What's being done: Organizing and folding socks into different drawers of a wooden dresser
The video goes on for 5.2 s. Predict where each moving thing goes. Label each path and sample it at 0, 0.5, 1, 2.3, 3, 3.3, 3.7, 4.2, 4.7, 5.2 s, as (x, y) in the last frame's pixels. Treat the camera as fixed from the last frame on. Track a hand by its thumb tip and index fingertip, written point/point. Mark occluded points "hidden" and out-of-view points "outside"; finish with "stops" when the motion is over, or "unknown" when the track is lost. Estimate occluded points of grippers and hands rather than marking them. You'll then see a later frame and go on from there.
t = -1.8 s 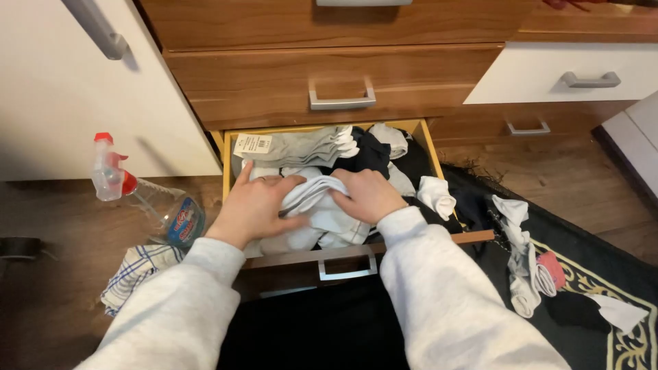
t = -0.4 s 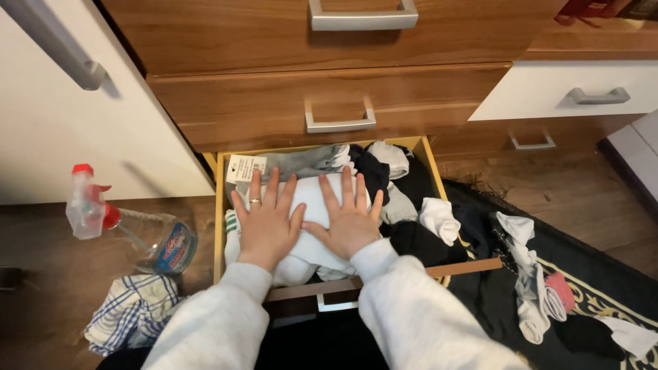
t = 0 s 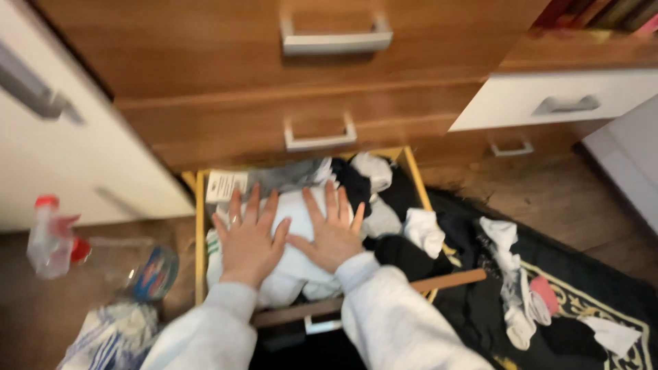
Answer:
dark diamond-patterned socks: (483, 293) (483, 293) (483, 293) (513, 307) (327, 232) (304, 260) (300, 262) (284, 268) (286, 258) (247, 270)
left hand: (288, 221)/(276, 194) (285, 219)/(270, 195) (424, 233)/(432, 211) (516, 263)/(519, 258) (271, 217)/(249, 208) (248, 266)/(199, 236) (315, 297)/(279, 219) (291, 305)/(277, 223) (304, 297)/(274, 224) (418, 261)/(430, 207)
right hand: (285, 237)/(307, 191) (291, 247)/(307, 203) (402, 276)/(394, 265) (519, 286)/(508, 285) (411, 248)/(406, 230) (354, 234)/(378, 208) (303, 276)/(352, 225) (296, 286)/(345, 224) (301, 283)/(346, 224) (435, 251)/(434, 234)

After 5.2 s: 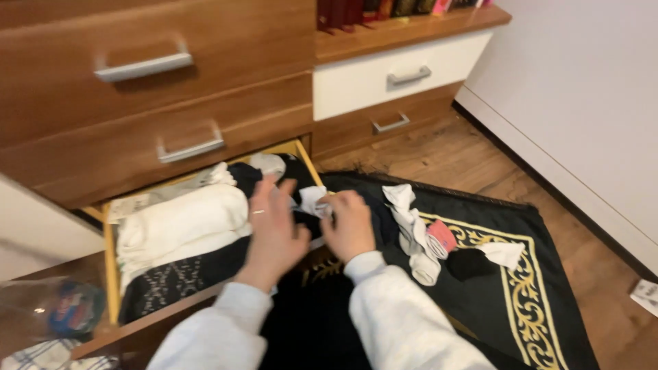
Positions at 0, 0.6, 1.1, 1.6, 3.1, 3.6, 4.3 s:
navy ankle socks: (375, 206) (375, 206) (377, 212) (403, 217) (188, 226) stops
bunch of gray and white socks: (412, 232) (404, 208) (407, 212) (422, 189) (257, 201) (263, 198) (268, 197)
left hand: (302, 227)/(293, 178) (390, 249)/(392, 226) (390, 241)/(389, 233) (402, 214)/(401, 215) (255, 249)/(221, 195) (255, 245)/(219, 194) (356, 214)/(362, 192)
right hand: (325, 218)/(319, 204) (397, 237)/(406, 214) (415, 237)/(413, 222) (427, 190)/(428, 181) (240, 225)/(252, 187) (239, 223)/(261, 189) (378, 206)/(370, 191)

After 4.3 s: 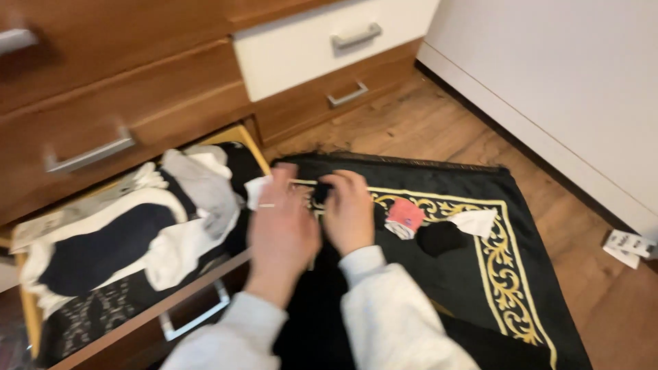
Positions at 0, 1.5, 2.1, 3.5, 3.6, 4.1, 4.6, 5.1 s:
pink and white rolled socks: (404, 218) (381, 254) (121, 281) (143, 294) stops
black rolled socks: (440, 238) (408, 250) (188, 254) (200, 262) stops
black ankle socks: (324, 192) (324, 192) (324, 192) (324, 192) (324, 192) (324, 192) (356, 199) (374, 215)
small white ankle sock: (474, 222) (474, 222) (474, 222) (474, 222) (474, 222) (474, 222) (488, 223) (380, 186)
left hand: (305, 211)/(308, 186) (378, 254)/(368, 221) (113, 284)/(113, 239) (235, 242)/(227, 207) (278, 233)/(286, 200) (367, 250)/(372, 236) (371, 245)/(378, 225) (375, 226)/(374, 210)
right hand: (334, 196)/(322, 181) (396, 256)/(404, 244) (182, 272)/(201, 229) (239, 242)/(232, 230) (289, 220)/(282, 202) (438, 226)/(433, 206) (469, 227)/(473, 212) (401, 186)/(379, 184)

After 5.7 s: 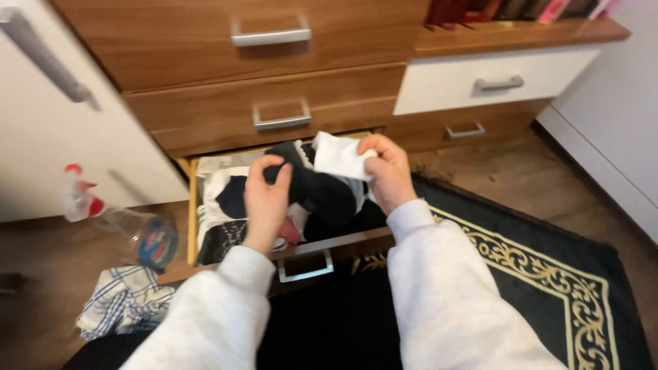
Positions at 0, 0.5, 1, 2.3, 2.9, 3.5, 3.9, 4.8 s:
wide wooden sock drawer: (293, 211) (292, 214) (291, 193) (289, 174) (290, 170) (289, 166) (288, 165) (280, 163)
black ankle socks: (306, 183) (273, 191) (273, 191) hidden hidden hidden hidden hidden
small white ankle sock: (341, 157) (327, 185) (320, 159) hidden hidden hidden hidden hidden
left hand: (287, 167)/(280, 162) (300, 281)/(291, 207) (297, 224)/(285, 169) (280, 178)/(271, 160) (276, 170)/(272, 151) (265, 180)/(278, 160) (288, 187)/(302, 160) (467, 104)/(493, 80)
right hand: (364, 170)/(359, 155) (304, 274)/(308, 205) (304, 223)/(302, 172) (296, 181)/(305, 148) (320, 164)/(314, 151) (311, 143)/(314, 148) (342, 149)/(343, 155) (486, 116)/(488, 100)

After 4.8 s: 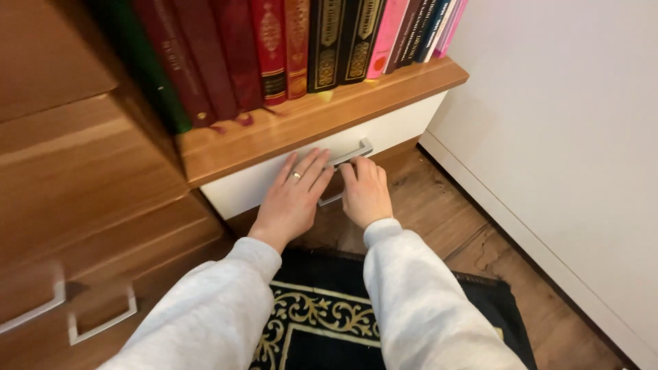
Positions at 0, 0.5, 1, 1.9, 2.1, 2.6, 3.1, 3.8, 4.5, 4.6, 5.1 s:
narrow wooden sock drawer: (331, 190) (333, 195) (342, 199) (365, 237) stops
white socks with yellow trim: hidden hidden (356, 243) (356, 243) (356, 243) (360, 248) (365, 249) (354, 227) (319, 254) (312, 250) (290, 243)
left hand: (310, 196)/(330, 168) (320, 208)/(337, 186) (308, 239)/(302, 218) (337, 285)/(331, 292) (339, 293)/(335, 299) (345, 265)/(335, 254) (358, 246)/(352, 241) (352, 215)/(320, 183) (306, 231)/(300, 237) (294, 234)/(293, 240) (300, 254)/(296, 230)
right hand: (348, 187)/(344, 170) (331, 229)/(329, 213) (345, 250)/(337, 235) (357, 264)/(361, 226) (361, 271)/(365, 232) (381, 245)/(374, 229) (386, 248)/(375, 227) (347, 252)/(354, 195) (325, 252)/(328, 231) (321, 256)/(328, 228) (306, 258)/(299, 242)

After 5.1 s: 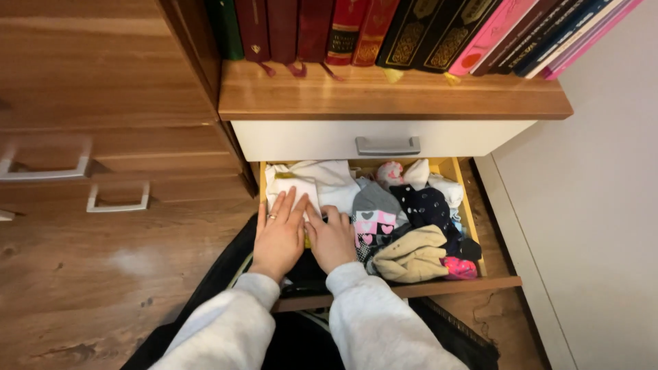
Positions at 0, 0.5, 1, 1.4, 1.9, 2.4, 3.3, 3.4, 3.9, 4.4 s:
white socks with yellow trim: (296, 206) (300, 206) (301, 203) (237, 216) (166, 236) (138, 268) (143, 281) stops
black socks with pale blue piece: (306, 269) (306, 269) (306, 269) (310, 257) (230, 243) (157, 257) (188, 276) stops
beige socks: (412, 254) (412, 254) (412, 254) (412, 254) (412, 254) (412, 254) (422, 244) (421, 245) (286, 241) (178, 245)
left hand: (302, 221)/(307, 196) (305, 201)/(270, 182) (311, 198)/(305, 185) (237, 207)/(227, 191) (175, 234)/(153, 203) (140, 263)/(138, 239) (299, 258)/(302, 235) (313, 263)/(317, 241) (270, 251)/(286, 246) (183, 256)/(149, 258)
right hand: (306, 226)/(306, 209) (345, 240)/(366, 228) (328, 246)/(325, 211) (328, 258)/(326, 231) (260, 219)/(270, 187) (164, 239)/(190, 226) (373, 253)/(408, 249) (386, 261)/(400, 255) (300, 258)/(315, 226) (201, 269)/(216, 244)

